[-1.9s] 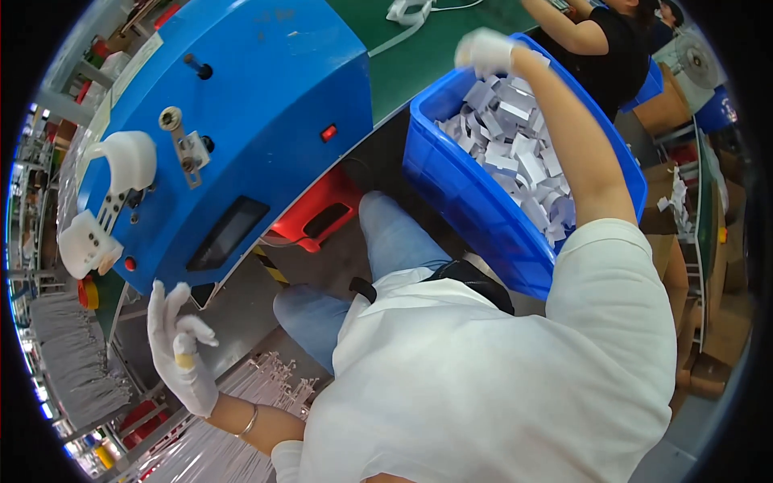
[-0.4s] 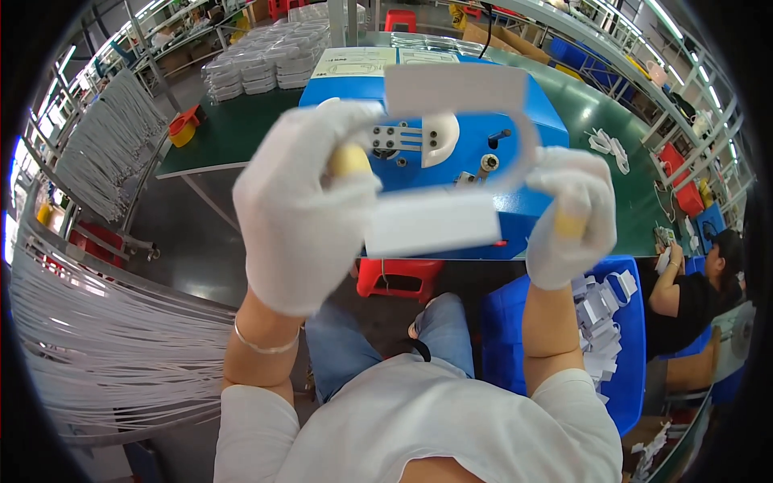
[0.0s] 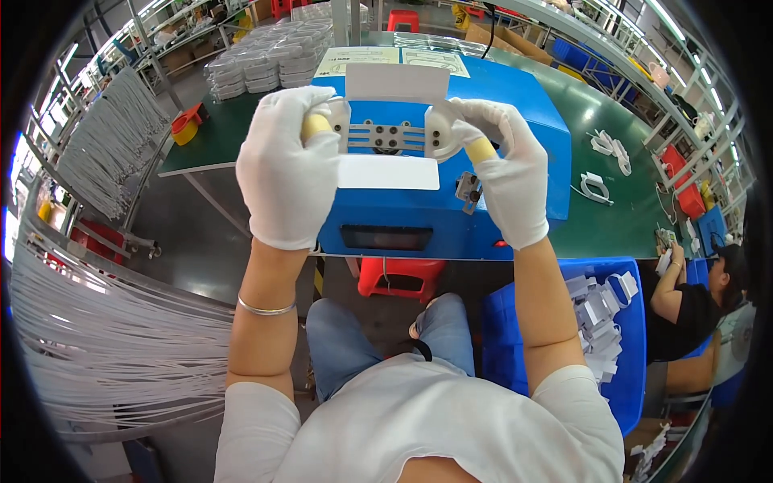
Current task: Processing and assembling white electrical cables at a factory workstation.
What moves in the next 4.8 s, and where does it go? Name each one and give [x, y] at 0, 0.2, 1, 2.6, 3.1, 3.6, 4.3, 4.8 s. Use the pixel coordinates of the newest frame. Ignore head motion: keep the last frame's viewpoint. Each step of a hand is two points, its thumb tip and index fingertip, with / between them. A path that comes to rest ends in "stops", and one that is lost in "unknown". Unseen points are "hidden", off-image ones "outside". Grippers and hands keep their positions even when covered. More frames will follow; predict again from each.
white electrical cable: hidden hidden hidden [509, 328] [566, 260] [521, 317] [497, 292] [545, 306]
left hand: [322, 111]/[323, 89] [322, 112]/[326, 95] [358, 175]/[371, 179] [465, 333]/[454, 321] [166, 315]/[193, 327] [328, 217]/[353, 212] [320, 138]/[325, 144] [331, 145]/[325, 145]
right hand: [461, 125]/[463, 107] [463, 123]/[458, 103] [438, 93]/[431, 80] [361, 266]/[359, 259] [616, 237]/[600, 219] [574, 249]/[571, 255] [595, 230]/[586, 241] [629, 166]/[626, 165]

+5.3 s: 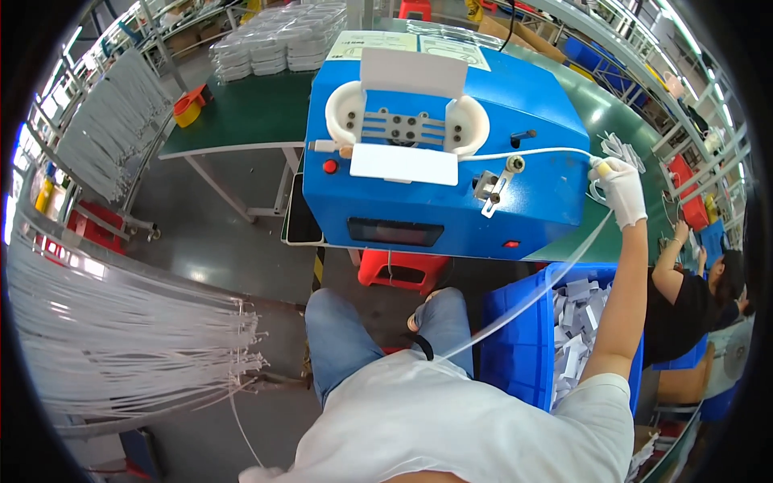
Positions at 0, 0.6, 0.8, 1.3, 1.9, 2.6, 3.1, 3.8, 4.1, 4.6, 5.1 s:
white electrical cable: [531, 299] [503, 291] [507, 280] [548, 265] [550, 183] [419, 173] [449, 146] [385, 121] [404, 127] [409, 126] [401, 119]
left hand: [272, 411]/[284, 412] [311, 346]/[312, 354] [357, 347]/[357, 357] [378, 347]/[378, 345] [411, 356]/[415, 348] [434, 338]/[451, 310] [373, 28]/[396, 27] [334, 83]/[349, 76] [390, 90]/[393, 76] [380, 67]/[388, 44] [317, 90]/[309, 57]
right hand: [592, 160]/[592, 176] [621, 157]/[614, 166] [635, 164]/[626, 175] [616, 203]/[615, 219] [582, 217]/[584, 227] [550, 181]/[545, 203] [514, 67]/[523, 62] [457, 110]/[444, 96] [453, 109]/[439, 89] [429, 64]/[423, 71] [445, 98]/[435, 86]

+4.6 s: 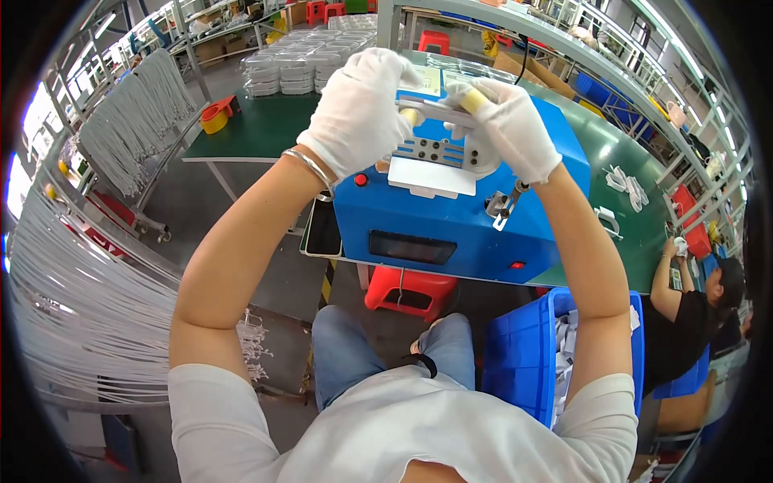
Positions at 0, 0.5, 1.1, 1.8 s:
white cardboard cable holder: [435, 149] [436, 147] [434, 145] [421, 348]
white electrical cable: [432, 150] [426, 143] [424, 144] [416, 343]
left hand: [411, 96]/[419, 77] [356, 110]/[350, 80] [416, 199]/[425, 186] [398, 327]/[406, 310]
right hand: [452, 96]/[446, 102] [464, 127]/[456, 116] [455, 118]/[456, 115] [447, 321]/[440, 311]

